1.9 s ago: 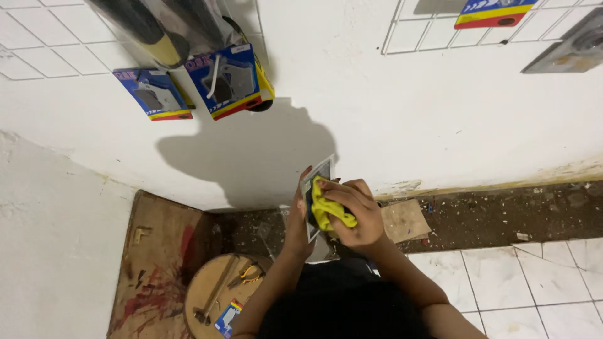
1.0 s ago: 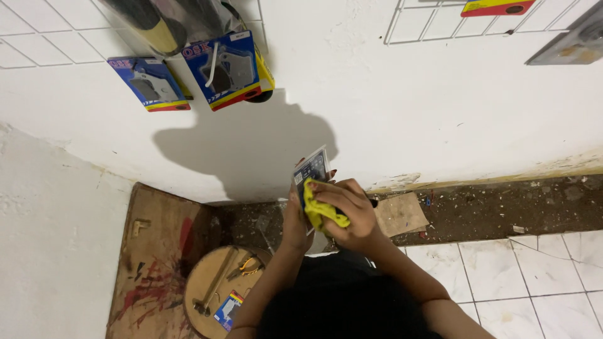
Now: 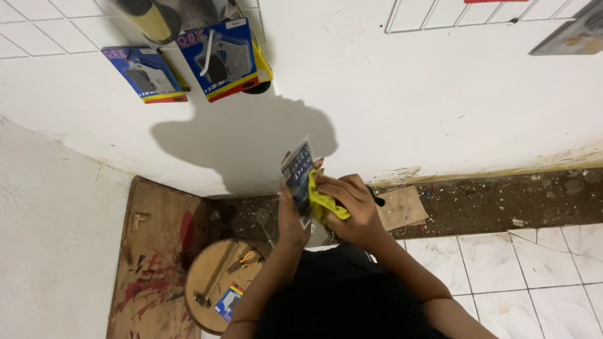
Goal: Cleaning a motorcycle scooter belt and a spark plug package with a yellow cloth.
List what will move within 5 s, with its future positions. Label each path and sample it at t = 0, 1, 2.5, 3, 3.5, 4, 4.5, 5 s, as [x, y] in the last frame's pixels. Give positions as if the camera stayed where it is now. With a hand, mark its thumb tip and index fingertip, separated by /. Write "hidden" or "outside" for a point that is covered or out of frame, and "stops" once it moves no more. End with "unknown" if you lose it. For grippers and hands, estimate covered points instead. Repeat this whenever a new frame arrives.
yellow cloth: [321, 201] [311, 231] [312, 229] [314, 217] [317, 215] [327, 208] [330, 193] [329, 196]
dark blue blister package: [301, 182] [296, 178] [297, 178] [311, 179] [315, 180] [315, 188] [311, 191] [305, 186]
left hand: [284, 189]/[295, 167] [272, 190]/[280, 154] [277, 188]/[281, 153] [313, 190]/[301, 163] [300, 194]/[308, 163] [300, 197]/[302, 167] [298, 192]/[301, 164] [289, 195]/[294, 161]
right hand: [326, 201]/[318, 190] [312, 231]/[302, 220] [311, 228]/[303, 216] [316, 215]/[309, 203] [321, 212]/[312, 202] [333, 209]/[320, 199] [332, 196]/[324, 183] [334, 194]/[325, 179]

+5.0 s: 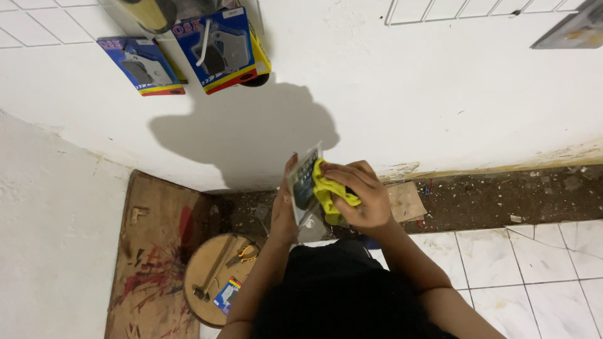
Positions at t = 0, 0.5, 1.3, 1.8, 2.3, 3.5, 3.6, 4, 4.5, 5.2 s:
yellow cloth: [329, 192] [326, 207] [321, 226] [314, 210] [314, 208] [329, 177] [322, 186] [321, 184] [316, 197] [306, 197]
dark blue blister package: [304, 182] [288, 177] [289, 170] [294, 170] [304, 162] [307, 163] [312, 157] [311, 161] [316, 170] [303, 184]
left hand: [288, 191]/[294, 157] [259, 179]/[282, 170] [293, 177]/[285, 155] [271, 180]/[292, 153] [272, 162]/[309, 150] [287, 152]/[311, 148] [289, 162]/[307, 156] [291, 167]/[299, 146] [315, 188]/[312, 159] [285, 189]/[292, 167]
right hand: [333, 190]/[325, 175] [326, 202]/[316, 190] [319, 222]/[307, 210] [313, 214]/[306, 202] [311, 210]/[304, 197] [330, 176]/[325, 160] [324, 190]/[319, 174] [323, 185]/[318, 170] [319, 195]/[312, 181] [307, 198]/[298, 187]

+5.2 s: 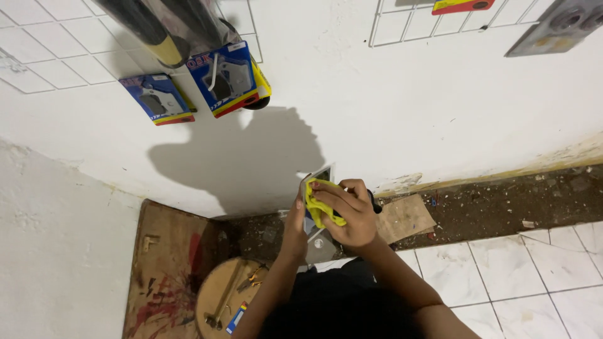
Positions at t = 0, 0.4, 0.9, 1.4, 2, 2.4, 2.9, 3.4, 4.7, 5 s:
yellow cloth: [319, 205] [325, 196] [320, 221] [321, 225] [333, 201] [330, 208] [332, 193] [334, 183] [336, 200] [337, 211]
dark blue blister package: [315, 196] [307, 200] [282, 188] [306, 185] [328, 178] [325, 177] [329, 173] [325, 184] [305, 185] [303, 179]
left hand: [299, 200]/[303, 181] [294, 199]/[296, 172] [298, 200]/[276, 185] [284, 178]/[311, 167] [318, 185]/[315, 163] [299, 184]/[308, 160] [309, 182]/[314, 161] [308, 185]/[315, 163] [289, 189]/[283, 182] [317, 196]/[304, 174]
right hand: [320, 206]/[311, 196] [329, 195]/[323, 183] [323, 216]/[314, 204] [318, 228]/[312, 221] [335, 203]/[333, 188] [328, 211]/[325, 195] [334, 193]/[330, 177] [344, 200]/[323, 176] [345, 209]/[326, 189] [344, 213]/[325, 194]

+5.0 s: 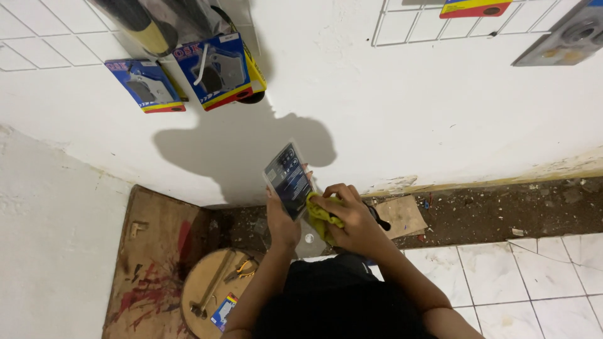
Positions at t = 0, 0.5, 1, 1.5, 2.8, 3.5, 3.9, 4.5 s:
yellow cloth: [322, 216] [312, 224] [325, 190] [328, 187] [326, 187] [317, 216] [321, 193] [324, 197]
dark blue blister package: [289, 181] [296, 183] [314, 191] [308, 191] [310, 190] [296, 182] [307, 189] [309, 185]
left hand: [303, 198]/[291, 176] [279, 182]/[280, 162] [299, 188]/[304, 165] [292, 186]/[301, 164] [294, 191]/[297, 164] [289, 184]/[290, 157] [287, 187]/[298, 165] [295, 184]/[301, 162]
right hand: [329, 217]/[311, 198] [313, 227]/[297, 216] [327, 201]/[314, 179] [332, 192]/[320, 171] [330, 186]/[322, 170] [317, 219]/[306, 203] [327, 193]/[319, 174] [328, 198]/[321, 177]

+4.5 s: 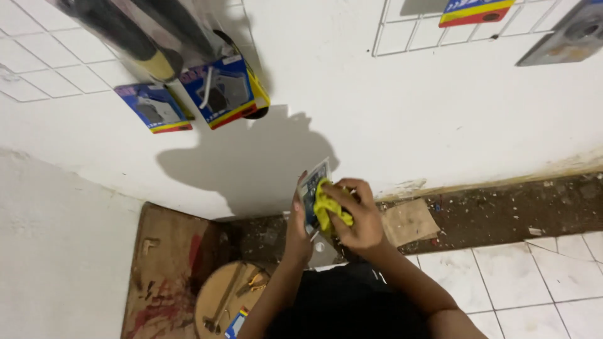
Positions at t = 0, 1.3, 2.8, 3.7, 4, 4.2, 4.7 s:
yellow cloth: [328, 206] [327, 208] [316, 248] [325, 200] [328, 196] [331, 193] [352, 212]
dark blue blister package: [312, 195] [305, 198] [297, 194] [317, 208] [314, 205] [310, 202] [310, 185]
left hand: [299, 195]/[304, 172] [283, 198]/[301, 179] [304, 197]/[306, 176] [298, 204]/[307, 176] [297, 206]/[304, 183] [294, 202]/[296, 181] [320, 194]/[289, 171]
right hand: [332, 208]/[323, 187] [325, 207]/[322, 191] [310, 242]/[300, 229] [328, 216]/[312, 197] [331, 202]/[320, 184] [328, 192]/[321, 172] [348, 196]/[332, 181]

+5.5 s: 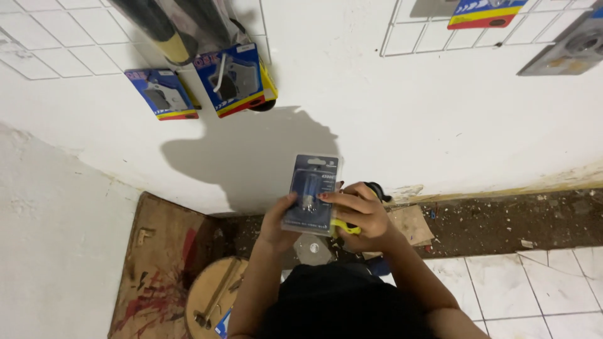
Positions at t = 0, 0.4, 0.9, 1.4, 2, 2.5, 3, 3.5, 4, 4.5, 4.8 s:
yellow cloth: [345, 226] [356, 206] [344, 199] [325, 199] [319, 213] [317, 209] [328, 199] [313, 215] [320, 215] [312, 219] [315, 219]
dark blue blister package: [311, 194] [297, 185] [312, 180] [310, 181] [306, 178] [303, 178] [312, 185] [302, 176] [312, 181] [297, 178] [303, 182]
left hand: [287, 191]/[310, 191] [297, 199]/[305, 176] [319, 213]/[316, 194] [289, 187]/[314, 186] [294, 185]/[303, 181] [305, 204]/[307, 180] [301, 187]/[313, 174] [282, 179]/[311, 174] [300, 184]/[312, 171] [276, 184]/[301, 175] [281, 200]/[306, 190]
right hand: [337, 218]/[332, 220] [355, 204]/[347, 188] [341, 189]/[350, 179] [318, 204]/[320, 184] [309, 219]/[310, 205] [312, 219]/[312, 201] [326, 197]/[324, 180] [305, 220]/[301, 208] [312, 222]/[309, 212] [304, 231]/[303, 216] [306, 220]/[305, 210]

